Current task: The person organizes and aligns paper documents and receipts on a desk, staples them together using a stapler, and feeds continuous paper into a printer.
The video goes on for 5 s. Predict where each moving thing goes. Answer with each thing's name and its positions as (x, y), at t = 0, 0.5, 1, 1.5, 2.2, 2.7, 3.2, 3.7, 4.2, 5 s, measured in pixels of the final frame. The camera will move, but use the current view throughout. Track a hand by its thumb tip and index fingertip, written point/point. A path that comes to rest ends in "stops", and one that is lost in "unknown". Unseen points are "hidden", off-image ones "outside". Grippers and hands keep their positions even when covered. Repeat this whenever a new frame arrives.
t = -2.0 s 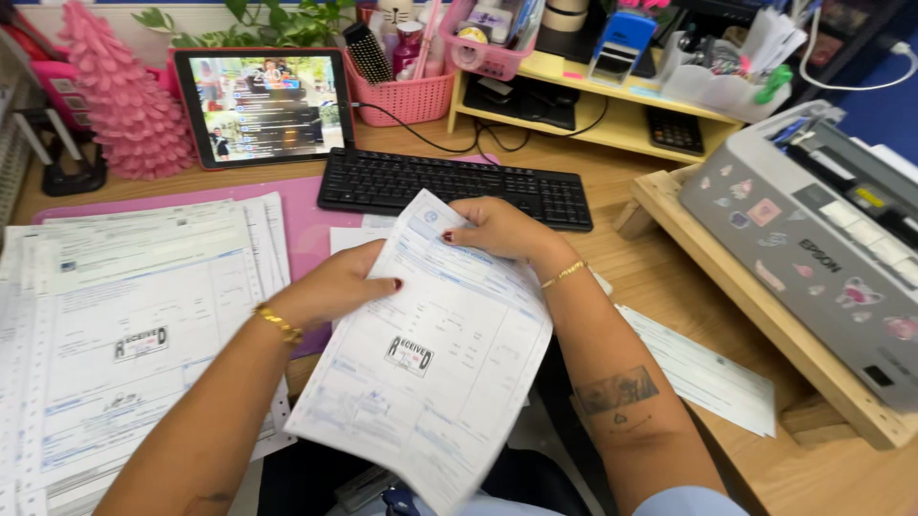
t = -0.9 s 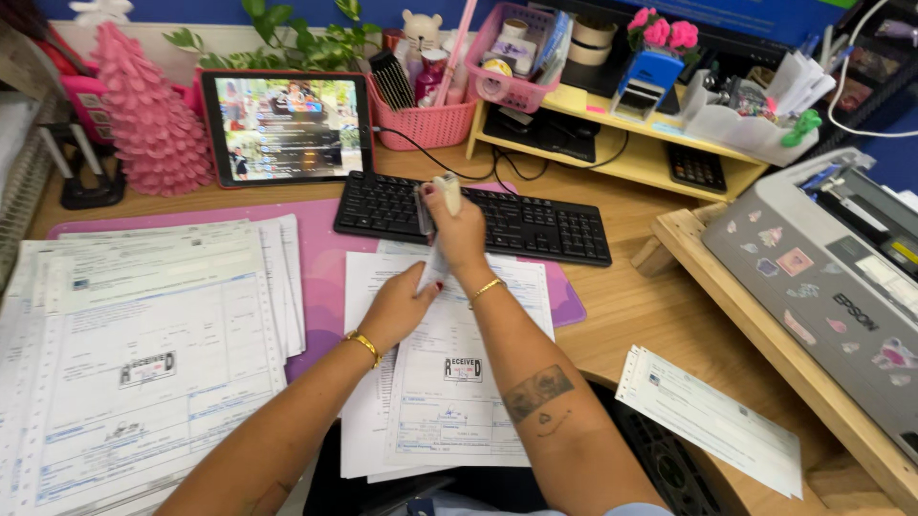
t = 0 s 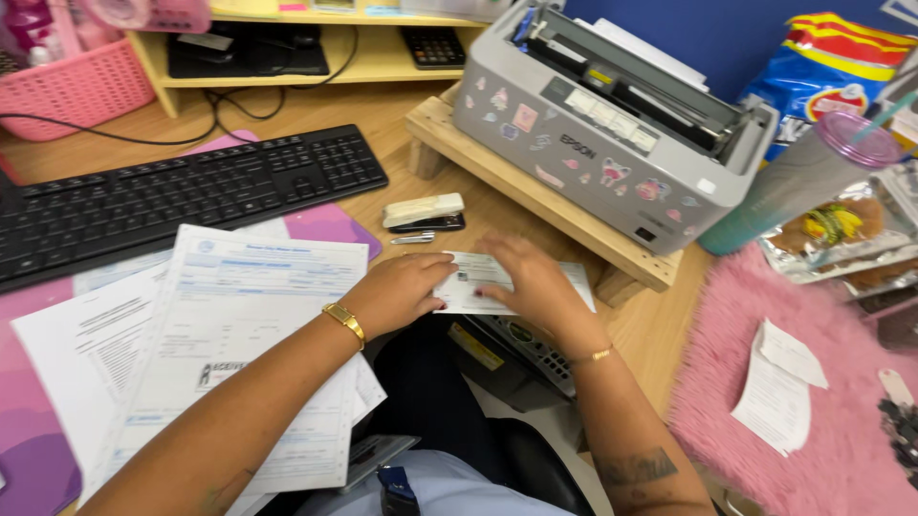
stamped voucher form: (237, 358) (237, 358) (237, 358) (193, 398) (243, 372) (240, 371) (236, 368) (244, 363) (230, 368) (185, 369)
pale green cheque: (509, 285) (509, 284) (295, 255) (236, 316) (267, 297) (263, 261) (256, 252) (253, 254) (243, 261) (179, 248)
cream and black stapler: (425, 214) (425, 214) (425, 214) (425, 214) (425, 214) (425, 214) (388, 210) (170, 157) (79, 238) (5, 284)
left hand: (443, 305)/(452, 270) (450, 280)/(451, 279) (258, 243)/(213, 172) (152, 333)/(150, 275) (193, 247)/(204, 244) (156, 259)/(170, 249) (151, 269)/(142, 251) (166, 273)/(181, 256) (146, 287)/(158, 261) (96, 352)/(104, 306)
right hand: (481, 291)/(481, 244) (493, 317)/(491, 261) (337, 284)/(308, 225) (319, 291)/(312, 229) (338, 270)/(326, 265) (335, 246)/(314, 240) (377, 229)/(379, 173) (145, 173)/(149, 146) (34, 251)/(86, 239) outside

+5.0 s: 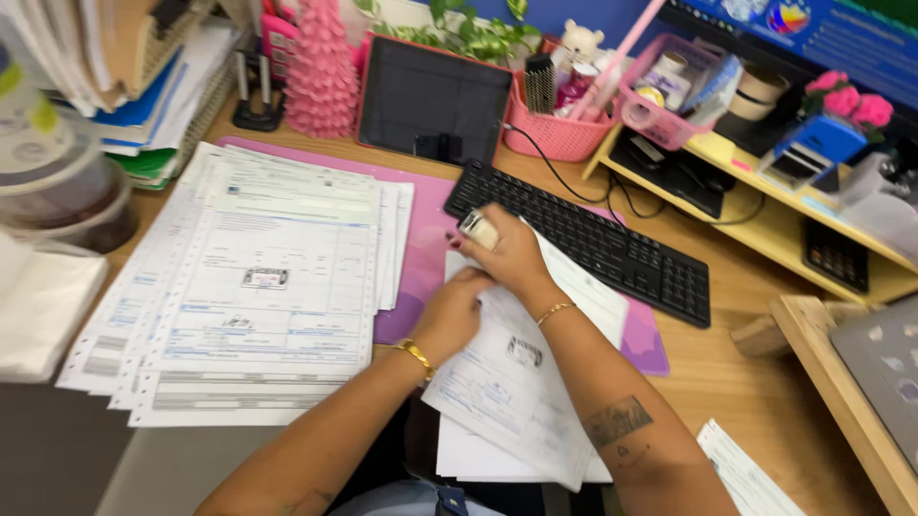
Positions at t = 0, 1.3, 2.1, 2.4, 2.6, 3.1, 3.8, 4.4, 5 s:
stamped voucher form: (519, 358) (244, 280) hidden hidden hidden hidden hidden hidden hidden
pale green cheque: (571, 281) (275, 190) hidden hidden hidden hidden hidden hidden hidden
cream and black stapler: (478, 232) (550, 305) (503, 299) (493, 286) (398, 241) (279, 253) (531, 289) (499, 281) (657, 340)
white printed checklist sheet: (466, 447) (522, 378) (239, 281) stops
left hand: (472, 300)/(499, 278) (466, 265)/(478, 257) (461, 280)/(462, 262) (460, 291)/(463, 254) (355, 252)/(348, 206) (224, 279)/(207, 245) (478, 300)/(467, 266) (478, 309)/(469, 268) (474, 298)/(473, 261)
right hand: (453, 235)/(471, 224) (557, 278)/(548, 285) (502, 278)/(510, 271) (487, 274)/(503, 253) (388, 224)/(388, 205) (271, 234)/(273, 213) (546, 272)/(544, 253) (493, 261)/(511, 250) (649, 307)/(672, 292)

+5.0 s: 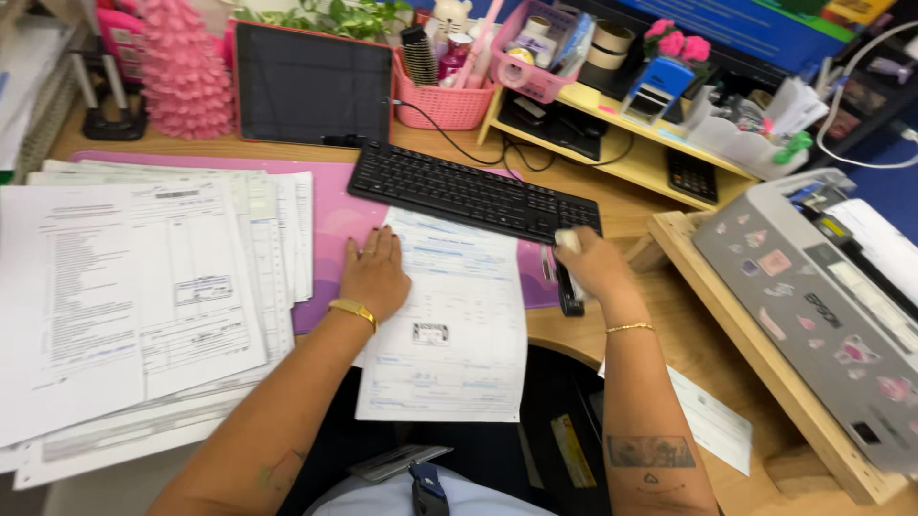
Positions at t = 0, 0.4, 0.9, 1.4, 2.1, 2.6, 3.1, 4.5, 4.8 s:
cream and black stapler: (569, 269) (572, 302) stops
stamped voucher form with perforated edges: (878, 244) (878, 244) (878, 244) (878, 244) (878, 244) (878, 244) outside (459, 199) (420, 215)
left hand: (401, 269)/(393, 235) (450, 382)/(458, 378) (424, 401)/(442, 382) (420, 385)/(433, 381) (473, 361)/(492, 330) (491, 360)/(497, 335) (786, 278)/(806, 266) (360, 260)/(381, 243) (349, 242)/(355, 237)
right hand: (554, 240)/(571, 223) (530, 266)/(528, 248) (546, 241)/(541, 218) (538, 238)/(544, 208) (543, 241)/(551, 214) (545, 244)/(552, 210) outside (492, 282)/(465, 262) (450, 296)/(422, 279)

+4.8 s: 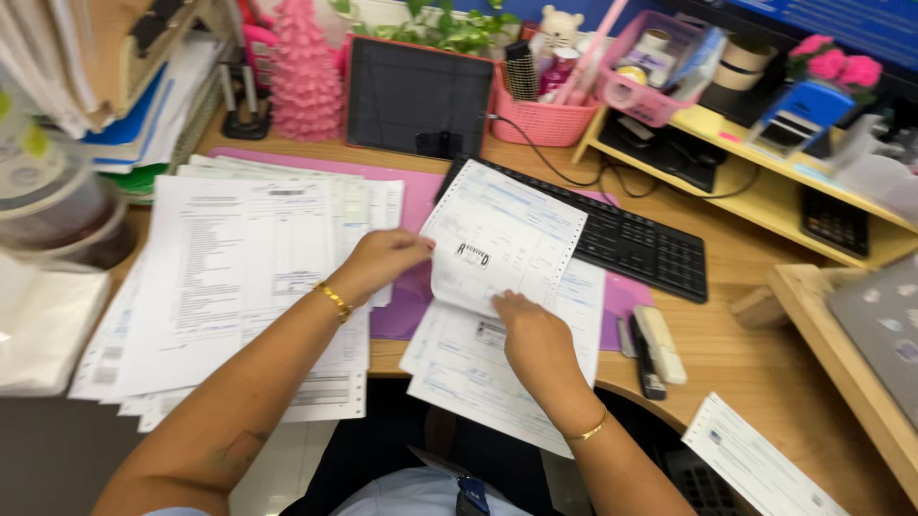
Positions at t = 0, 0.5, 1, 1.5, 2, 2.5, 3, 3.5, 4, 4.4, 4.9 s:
stamped voucher form with perforated edges: (502, 241) (225, 236) (246, 270) stops
stamped voucher form with perforated edges: (509, 351) (509, 351) (509, 351) (522, 329) (521, 321) (514, 327) (500, 308) (499, 307) (515, 335) (523, 266) (585, 229)
left hand: (430, 254)/(437, 249) (163, 316)/(162, 301) (363, 379)/(384, 352) (423, 382)/(430, 359) (432, 373)/(436, 337) (449, 365)/(455, 339) (461, 369)/(466, 334) (453, 362)/(465, 339) (477, 318)/(522, 266) (486, 212)/(492, 206) (515, 249)/(513, 223)
right hand: (519, 325)/(494, 302) (305, 321)/(275, 292) (443, 431)/(447, 348) (498, 403)/(482, 387) (479, 393)/(488, 391) (520, 372)/(522, 366) (474, 329)/(472, 353) (470, 344)/(468, 352) (503, 383)/(504, 368) (580, 366)/(630, 253) (623, 289)/(631, 272)

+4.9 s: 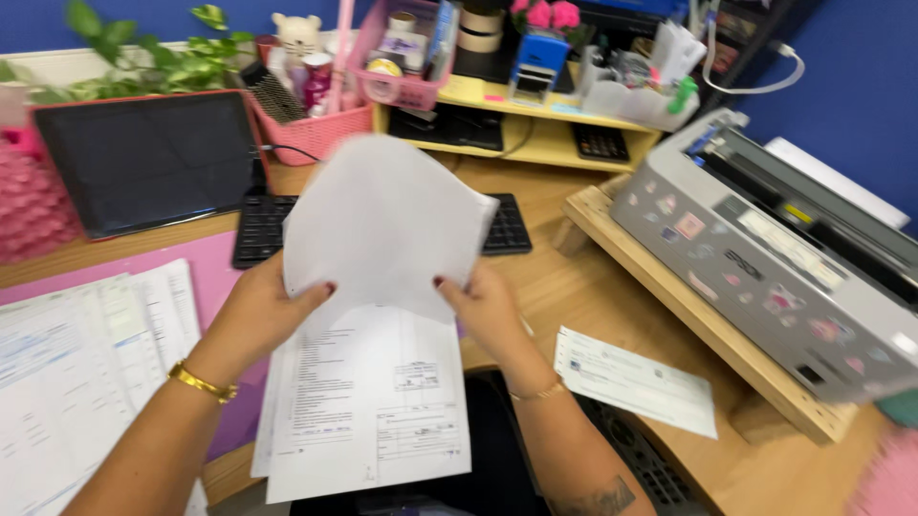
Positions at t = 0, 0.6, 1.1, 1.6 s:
stamped voucher form with perforated edges: (384, 229) (804, 104) outside (891, 122)
left hand: (323, 279)/(314, 253) (733, 82)/(738, 67) (825, 67)/(817, 60) (784, 133)/(760, 119)
right hand: (443, 270)/(443, 251) (907, 167)/outside outside (908, 226)/outside

